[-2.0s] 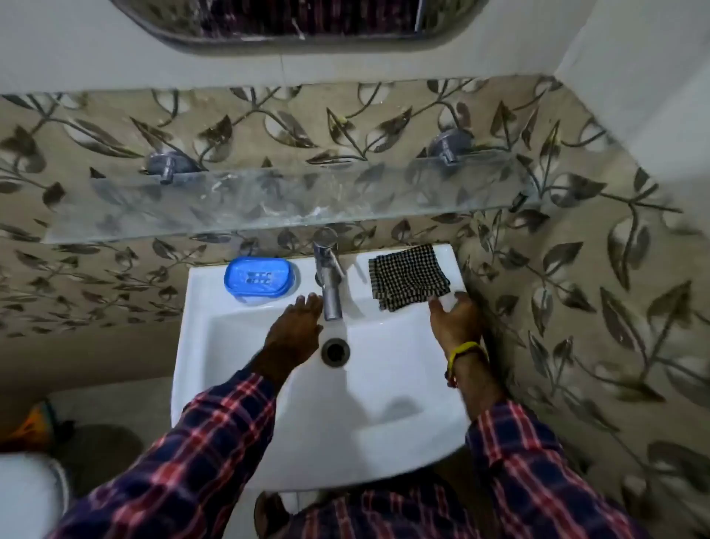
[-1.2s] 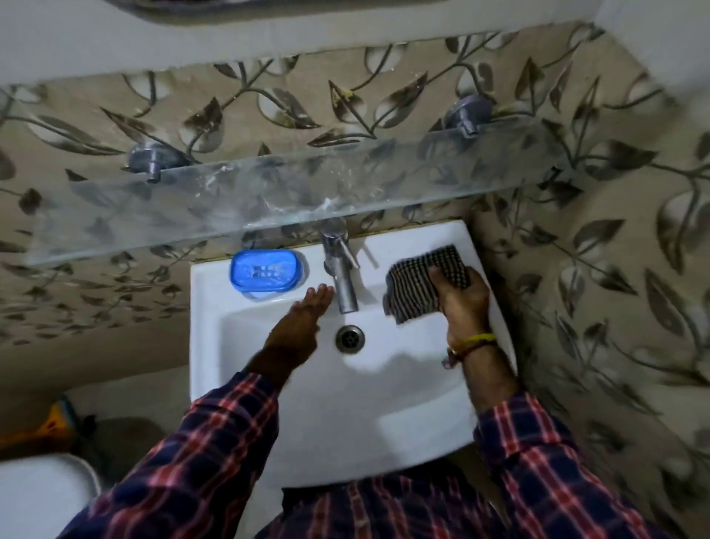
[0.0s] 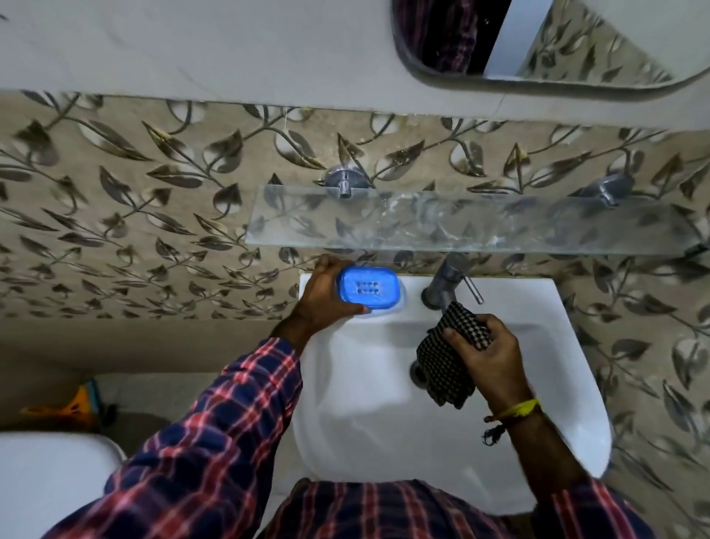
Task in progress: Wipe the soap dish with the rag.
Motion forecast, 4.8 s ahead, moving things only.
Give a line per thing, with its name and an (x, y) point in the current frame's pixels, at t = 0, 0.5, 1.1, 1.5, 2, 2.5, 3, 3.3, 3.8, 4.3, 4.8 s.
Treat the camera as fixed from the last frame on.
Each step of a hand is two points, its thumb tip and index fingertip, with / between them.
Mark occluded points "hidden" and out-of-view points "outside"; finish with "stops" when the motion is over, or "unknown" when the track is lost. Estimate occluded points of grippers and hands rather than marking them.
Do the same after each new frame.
blue plastic soap dish: (369, 288) (390, 325) (443, 363) (455, 359) (439, 349) (449, 352) (447, 351) (445, 322) (446, 322) (438, 319) (463, 327)
black-and-white checkered rag: (449, 355) (487, 351) (522, 374) (521, 372) (484, 366) (486, 379) (491, 378) (489, 400) (490, 415) (466, 381) (508, 378)
left hand: (367, 312)/(351, 266) (391, 346)/(367, 300) (419, 327)/(444, 318) (437, 318)/(459, 312) (438, 308)/(462, 306) (467, 311)/(460, 296) (441, 302)/(462, 291) (437, 288)/(459, 280) (439, 281)/(464, 276) (426, 272)/(457, 275) (473, 338)/(459, 283)
right hand: (445, 330)/(459, 326) (484, 323)/(495, 313) (500, 337)/(498, 323) (496, 334)/(496, 320) (473, 313)/(472, 315) (468, 326)/(459, 319) (461, 327)/(460, 325) (446, 351)/(443, 351) (449, 374)/(461, 387) (439, 381)/(436, 374) (479, 323)/(477, 318)

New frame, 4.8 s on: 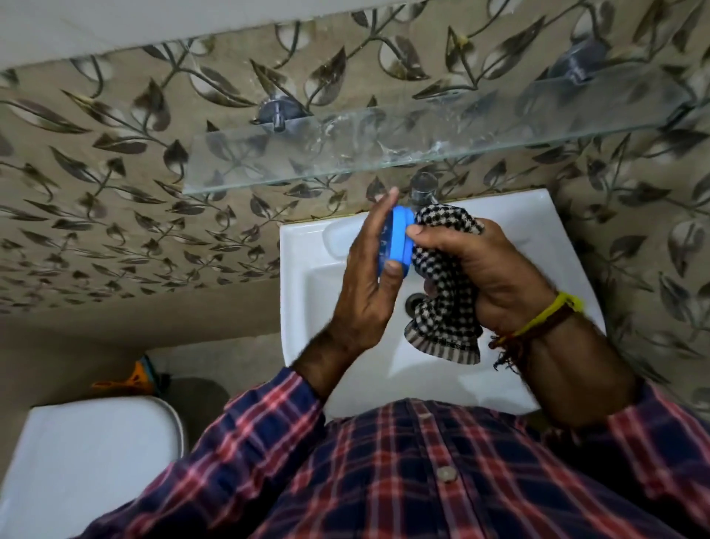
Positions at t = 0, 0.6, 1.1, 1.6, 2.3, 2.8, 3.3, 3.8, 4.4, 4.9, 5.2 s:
blue plastic soap dish: (396, 241) (385, 242) (384, 247) (381, 244) (387, 239) (382, 254) (379, 230) (380, 245) (390, 266) (388, 291) (379, 261)
black-and-white checkered rag: (446, 284) (427, 306) (424, 316) (426, 314) (436, 296) (429, 298) (422, 297) (424, 303) (407, 227) (391, 266) (384, 280)
left hand: (398, 248)/(392, 198) (380, 214)/(400, 212) (350, 208)/(394, 207) (345, 190)/(395, 200) (390, 252)/(384, 205) (368, 227)/(390, 224) (349, 201)/(397, 206) (334, 210)/(418, 229) (349, 215)/(411, 219) (350, 234)/(417, 236) (337, 216)/(396, 214)
right hand: (407, 233)/(405, 228) (388, 260)/(379, 251) (381, 283)/(383, 279) (379, 279)/(384, 280) (398, 249)/(393, 251) (390, 249)/(383, 241) (383, 250)/(381, 250) (383, 266)/(384, 266) (395, 225)/(397, 213) (387, 270)/(373, 260) (385, 284)/(366, 274)

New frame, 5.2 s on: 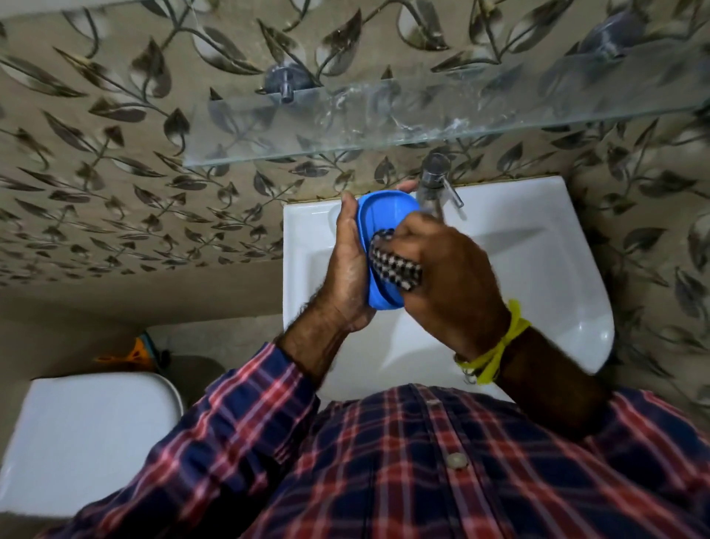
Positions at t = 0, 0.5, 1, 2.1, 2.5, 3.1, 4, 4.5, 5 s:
blue plastic soap dish: (388, 244) (391, 243) (386, 235) (378, 243) (386, 244) (384, 240) (390, 239) (389, 237) (374, 233)
black-and-white checkered rag: (395, 263) (405, 275) (411, 256) (399, 251) (414, 264) (458, 282) (419, 292) (417, 268) (501, 254)
left hand: (347, 194)/(409, 195) (346, 193)/(408, 196) (344, 180)/(414, 191) (346, 191)/(403, 200) (351, 192)/(404, 205) (347, 190)/(397, 191) (368, 188)/(402, 193) (362, 184)/(400, 192) (385, 205)/(371, 191)
right hand: (395, 268)/(375, 257) (410, 279)/(387, 269) (416, 263)/(406, 253) (403, 253)/(396, 235) (420, 275)/(411, 257) (422, 259)/(413, 240) (424, 299)/(396, 284) (426, 274)/(396, 261) (470, 246)/(473, 234)

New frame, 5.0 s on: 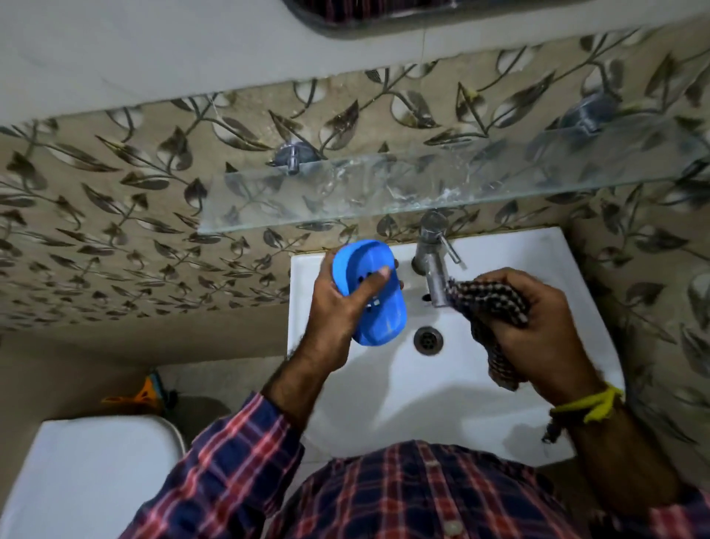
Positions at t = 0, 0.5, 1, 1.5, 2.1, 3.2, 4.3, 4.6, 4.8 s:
blue plastic soap dish: (372, 292) (379, 332) (377, 337) (364, 331) (376, 324) (377, 327) (366, 319) (377, 339) (367, 314)
black-and-white checkered rag: (494, 317) (388, 310) (404, 319) (400, 312) (396, 320) (403, 307) (419, 316) (393, 305) (422, 328)
left hand: (382, 267)/(370, 252) (385, 311)/(388, 303) (380, 318)/(380, 314) (376, 302)/(373, 295) (370, 306)/(368, 306) (383, 313)/(366, 317) (364, 305)/(353, 318) (383, 312)/(380, 298) (381, 289)/(369, 284)
right hand: (464, 307)/(466, 297) (394, 299)/(367, 276) (413, 320)/(379, 282) (393, 305)/(375, 269) (404, 309)/(377, 281) (408, 281)/(387, 268) (424, 302)/(402, 266) (394, 294)/(379, 271) (408, 301)/(408, 280)

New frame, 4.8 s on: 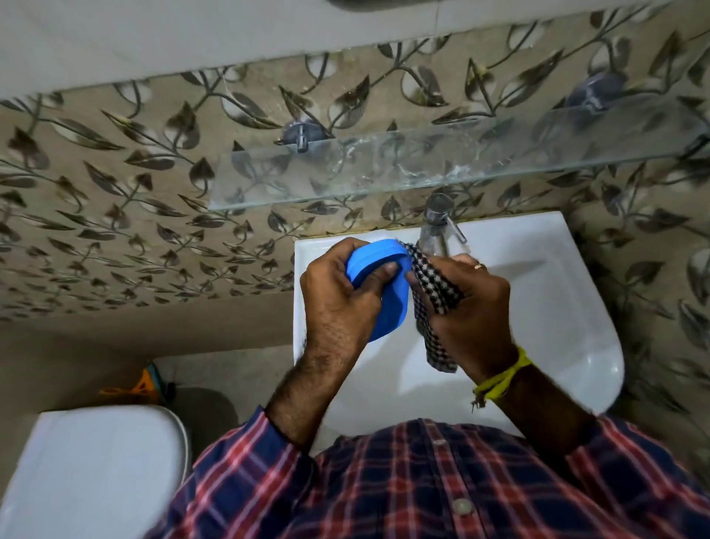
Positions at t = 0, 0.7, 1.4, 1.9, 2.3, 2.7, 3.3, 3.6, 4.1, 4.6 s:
blue plastic soap dish: (380, 287) (377, 266) (405, 270) (406, 265) (375, 254) (399, 263) (392, 263) (402, 267) (367, 256) (379, 273)
black-and-white checkered rag: (434, 300) (436, 279) (465, 292) (413, 311) (452, 341) (438, 313) (417, 312) (419, 314) (457, 295) (409, 289)
left hand: (394, 263)/(382, 258) (372, 245)/(357, 247) (401, 253)/(397, 248) (405, 258)/(403, 240) (364, 229)/(357, 225) (384, 253)/(371, 229) (379, 250)/(390, 226) (391, 250)/(404, 229) (353, 232)/(360, 214) (368, 246)/(374, 229)
right hand: (420, 275)/(420, 253) (433, 264)/(418, 236) (468, 274)/(463, 247) (416, 299)/(404, 297) (452, 326)/(424, 310) (434, 267)/(448, 245) (418, 294)/(398, 284) (429, 297)/(407, 296) (465, 299)/(453, 286) (418, 294)/(414, 287)

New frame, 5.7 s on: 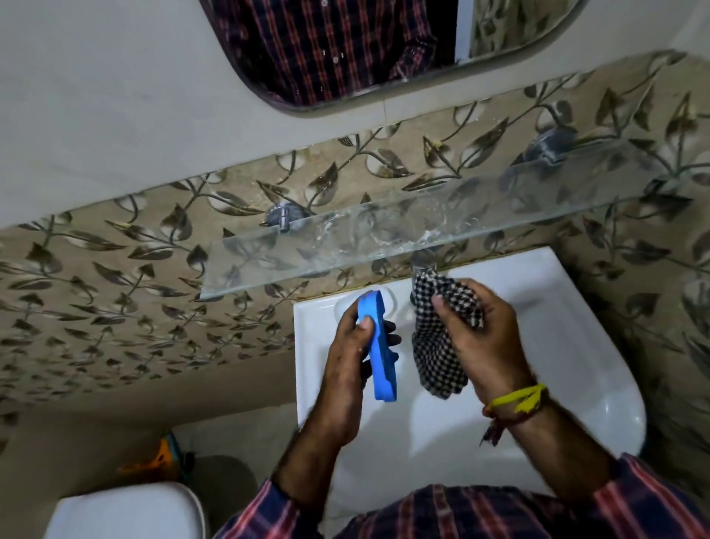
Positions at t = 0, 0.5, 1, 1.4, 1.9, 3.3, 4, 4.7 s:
blue plastic soap dish: (378, 345) (364, 367) (355, 361) (351, 358) (364, 360) (381, 403) (355, 371) (363, 370)
black-and-white checkered rag: (442, 331) (396, 361) (401, 376) (394, 362) (399, 353) (376, 370) (389, 360) (386, 359)
left hand: (373, 316)/(379, 296) (389, 359)/(384, 344) (370, 358)/(362, 368) (377, 354)/(365, 358) (388, 367)/(376, 363) (386, 383)/(384, 372) (369, 359)/(362, 350) (375, 357)/(363, 352)
right hand: (433, 297)/(437, 290) (408, 348)/(373, 331) (403, 362)/(379, 333) (395, 349)/(372, 320) (411, 343)/(384, 316) (374, 351)/(352, 335) (384, 347)/(360, 315) (389, 349)/(362, 318)

